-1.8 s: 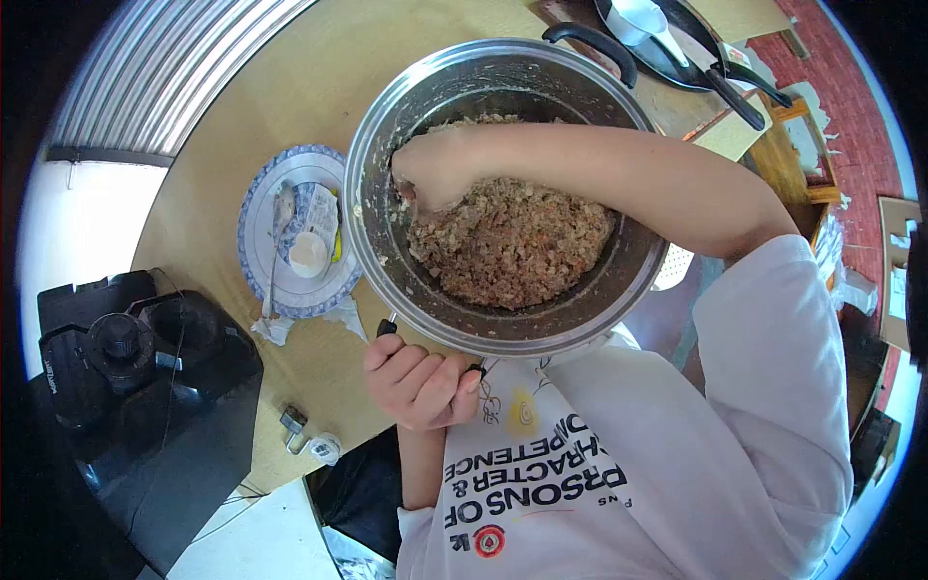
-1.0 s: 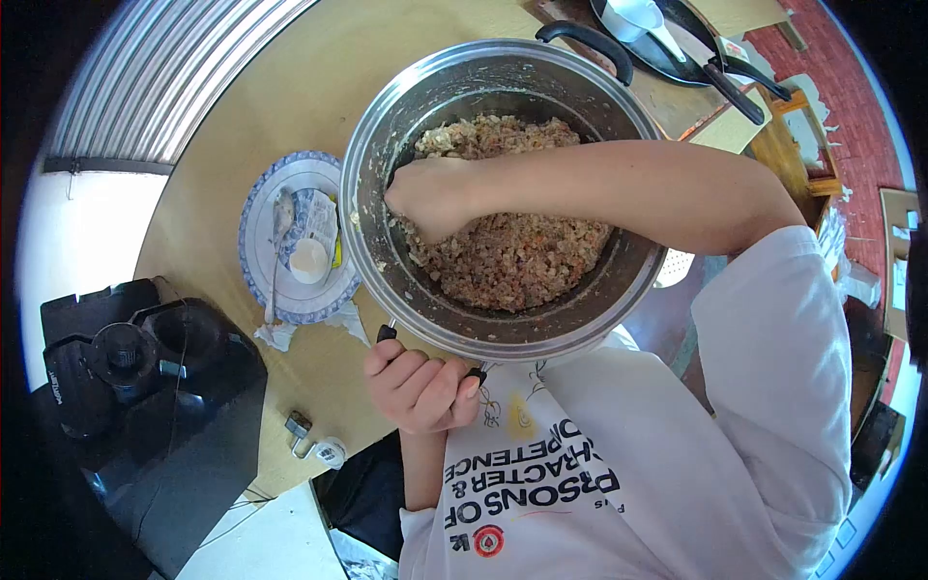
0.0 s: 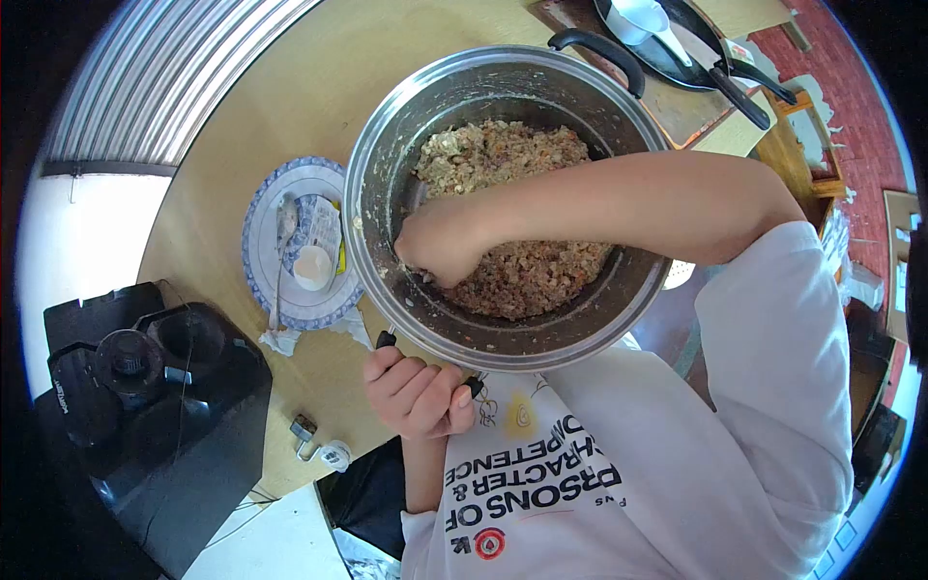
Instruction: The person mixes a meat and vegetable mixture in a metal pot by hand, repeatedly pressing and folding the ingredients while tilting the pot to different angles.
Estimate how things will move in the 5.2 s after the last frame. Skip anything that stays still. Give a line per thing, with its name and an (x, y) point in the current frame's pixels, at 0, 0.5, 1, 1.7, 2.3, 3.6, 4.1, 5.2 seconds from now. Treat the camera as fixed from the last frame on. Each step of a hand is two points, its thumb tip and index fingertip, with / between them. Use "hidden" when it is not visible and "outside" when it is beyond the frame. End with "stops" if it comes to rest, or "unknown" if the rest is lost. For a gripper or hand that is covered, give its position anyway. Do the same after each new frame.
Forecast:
minced meat and vegetable mixture: (510, 219) (512, 223) (511, 221) (534, 230) (536, 246) (537, 233) (526, 220) (537, 237)
left hand: (459, 384)/(449, 374) (460, 378)/(449, 372) (454, 373)/(449, 372) (460, 376)/(450, 371) (397, 385)/(389, 367) (494, 373)/(465, 364) (473, 371)/(461, 372) (425, 151)/(409, 46)
right hand: (453, 278)/(439, 262) (469, 279)/(456, 262) (465, 308)/(469, 287) (479, 184)/(473, 163) (519, 265)/(510, 250) (426, 184)/(447, 160) (541, 286)/(536, 283) (517, 194)/(522, 133)

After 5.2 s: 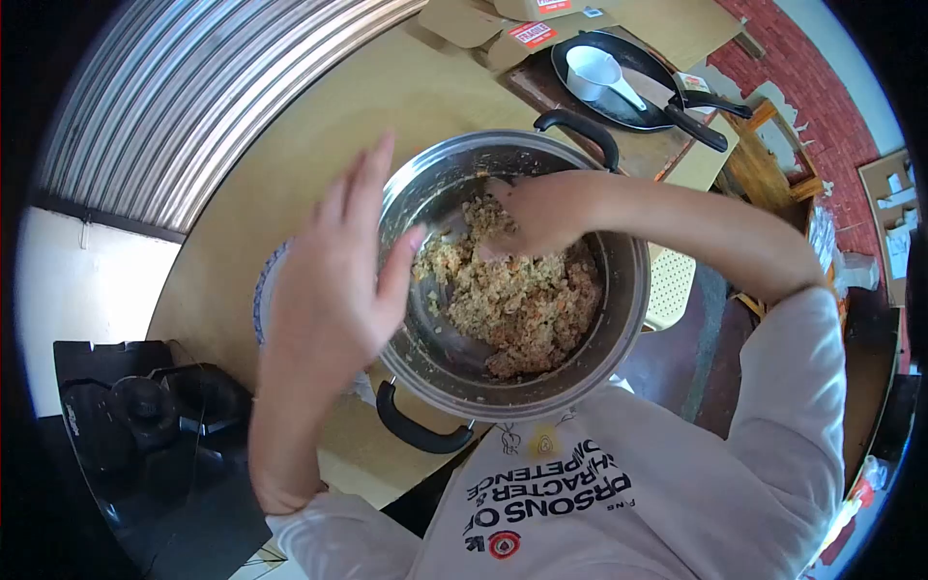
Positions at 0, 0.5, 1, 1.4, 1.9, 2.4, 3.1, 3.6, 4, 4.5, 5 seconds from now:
minced meat and vegetable mixture: (522, 290) (517, 295) (503, 297) (496, 290) (456, 290) (476, 291) (476, 296) (490, 287) (485, 286) (502, 272) (485, 292)
left hand: (416, 220)/(398, 137) (372, 252)/(369, 197) (372, 255)/(368, 207) (367, 250)/(366, 211) (367, 250)/(367, 210) (365, 248)/(367, 212) (364, 246)/(365, 213) (363, 248)/(363, 212) (360, 246)/(358, 210) (364, 244)/(367, 215) (381, 228)/(388, 181)
right hand: (500, 254)/(500, 200) (558, 356)/(525, 370) (485, 250)/(445, 252) (490, 268)/(509, 222) (472, 304)/(471, 258) (461, 278)/(452, 277) (442, 329)/(420, 307) (472, 300)/(439, 291) (464, 218)/(467, 205) (448, 342)/(450, 326) (460, 284)/(447, 278)

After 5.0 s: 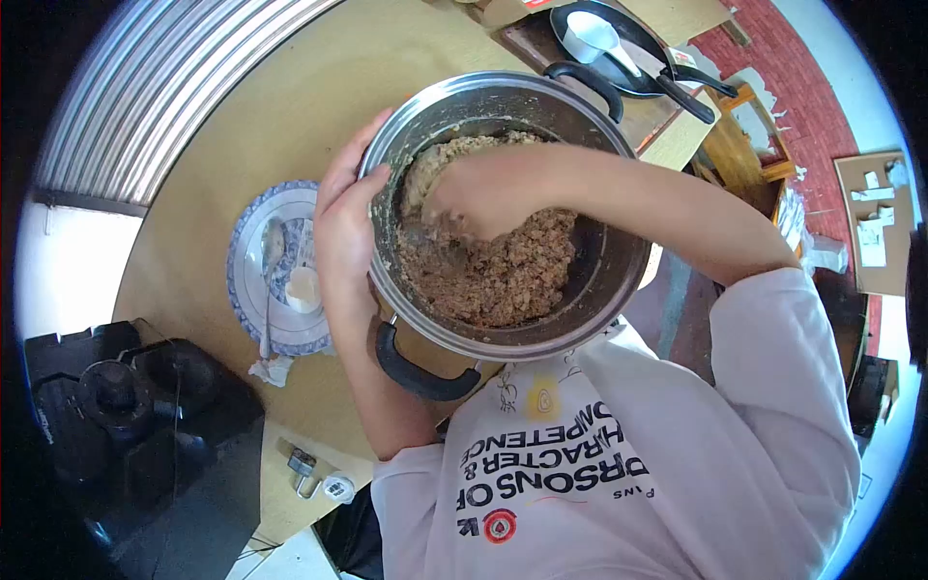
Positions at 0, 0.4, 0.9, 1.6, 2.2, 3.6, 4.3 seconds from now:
steel pot with black handles: (505, 215) (504, 215) (497, 219) (495, 215) (484, 213) (488, 224) (498, 223)
left hand: (386, 165)/(394, 117) (386, 155)/(394, 120) (383, 155)/(390, 123) (350, 289)/(375, 224) (358, 291)/(384, 221) (359, 289)/(372, 214) (360, 283)/(371, 211)
right hand: (462, 229)/(446, 223) (416, 203)/(428, 202) (432, 276)/(441, 261) (430, 219)/(430, 205) (462, 256)/(464, 244) (450, 247)/(448, 240) (452, 231)/(441, 221)

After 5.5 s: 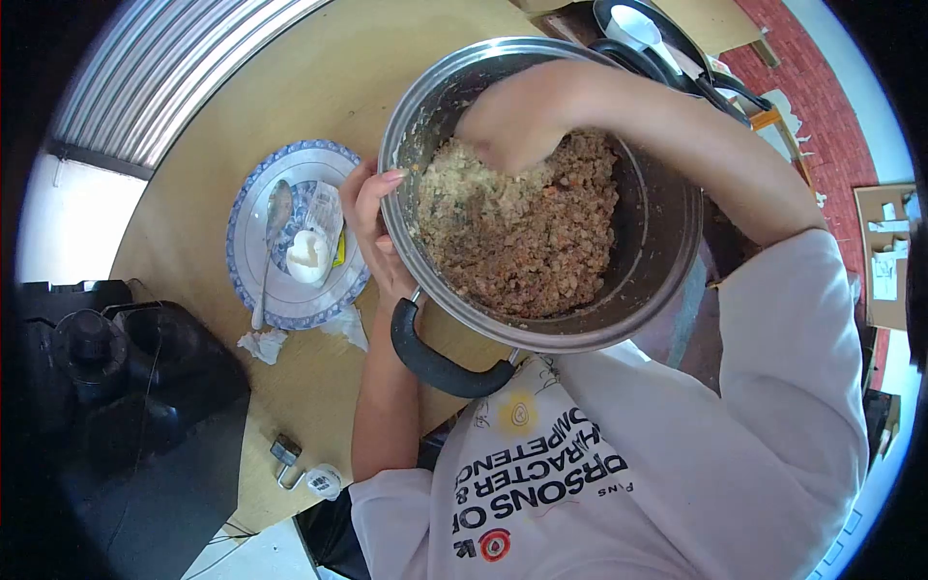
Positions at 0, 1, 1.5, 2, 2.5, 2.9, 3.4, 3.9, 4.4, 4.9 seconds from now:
minced meat and vegetable mixture: (518, 220) (541, 219) (525, 212) (534, 218) (531, 217) (534, 217) (527, 221) (522, 237) (537, 229) (532, 234)
left hand: (376, 252)/(387, 172) (409, 282)/(420, 215) (409, 283)/(422, 216) (408, 274)/(420, 214) (410, 271)/(421, 208) (408, 273)/(419, 212) (409, 263)/(424, 214) (406, 265)/(420, 215) (411, 260)/(426, 207) (404, 268)/(423, 211)
right hand: (500, 160)/(503, 149) (577, 185)/(575, 165) (486, 274)/(501, 245) (472, 256)/(468, 238) (505, 264)/(509, 243) (469, 266)/(459, 255) (516, 161)/(505, 127) (576, 285)/(558, 271) (532, 271)/(539, 248) (511, 242)/(512, 221)

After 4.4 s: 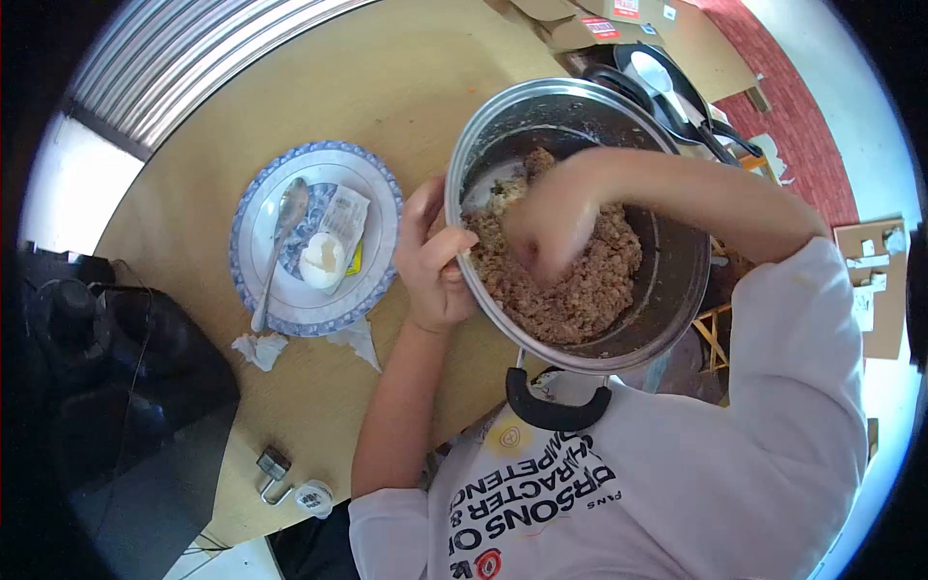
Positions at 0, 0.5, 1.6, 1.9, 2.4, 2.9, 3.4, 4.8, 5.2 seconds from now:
steel pot with black handles: (577, 225) (576, 226) (573, 224) (570, 226) (584, 243) (534, 208) (592, 225) (564, 188) (574, 197)
minced meat and vegetable mixture: (558, 255) (550, 260) (572, 264) (566, 264) (587, 263) (560, 224) (598, 230) (585, 229) (578, 237)
left hand: (461, 271)/(470, 223) (454, 278)/(468, 226) (416, 383)/(426, 351) (525, 378)/(550, 407) (510, 426)/(540, 434) (467, 414)/(494, 407) (560, 422)/(545, 401) (498, 392)/(518, 414) (501, 403)/(516, 421)
right hand: (554, 294)/(556, 274) (533, 266)/(530, 246) (565, 215)/(559, 215) (570, 229)/(554, 222) (573, 170)/(577, 151) (559, 298)/(527, 292) (524, 270)/(515, 261) (587, 314)/(568, 280) (625, 215)/(595, 187)

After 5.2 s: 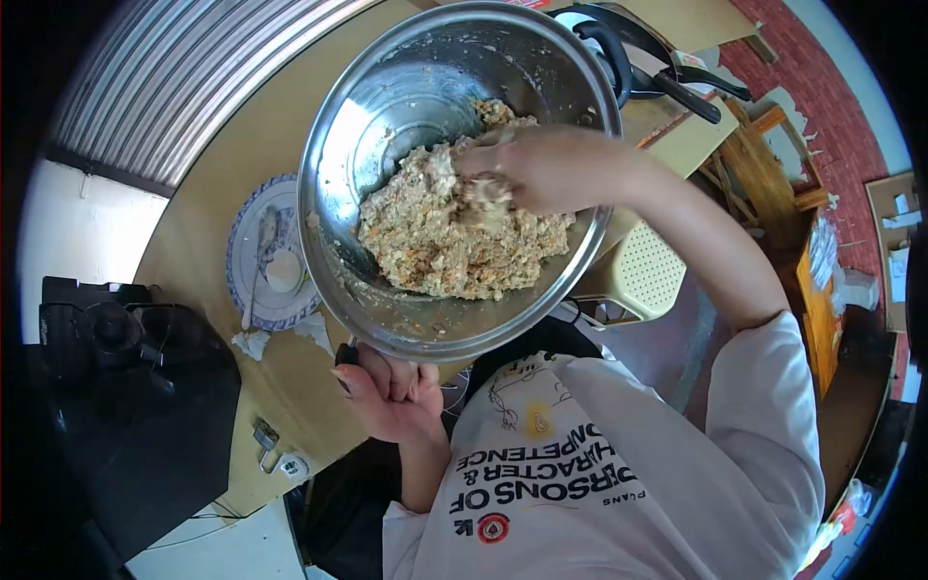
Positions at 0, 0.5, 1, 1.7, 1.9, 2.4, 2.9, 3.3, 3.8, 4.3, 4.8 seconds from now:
steel pot with black handles: (458, 181) (449, 183) (458, 197) (456, 197) (452, 196) (418, 190) (437, 198) (411, 190) (417, 201) (406, 215) (428, 221)
minced meat and vegetable mixture: (464, 220) (463, 202) (456, 217) (452, 216) (447, 208) (428, 216) (419, 246) (431, 219) (425, 239) (425, 259) (432, 270)
left hand: (328, 372)/(374, 395) (287, 380)/(358, 394) (308, 374)/(358, 403) (316, 381)/(369, 411) (332, 381)/(380, 410) (275, 361)/(332, 400) (279, 364)/(328, 401) (270, 354)/(319, 396) (292, 380)/(344, 403) (328, 350)/(321, 350) (332, 364)/(343, 371)
right hand: (516, 188)/(478, 167) (420, 276)/(432, 260) (412, 241)/(439, 243) (429, 287)/(457, 280) (420, 274)/(442, 263) (352, 269)/(387, 267) (368, 245)/(396, 222) (337, 266)/(319, 252) (447, 203)/(403, 163) (445, 221)/(407, 202) (380, 237)/(375, 196)

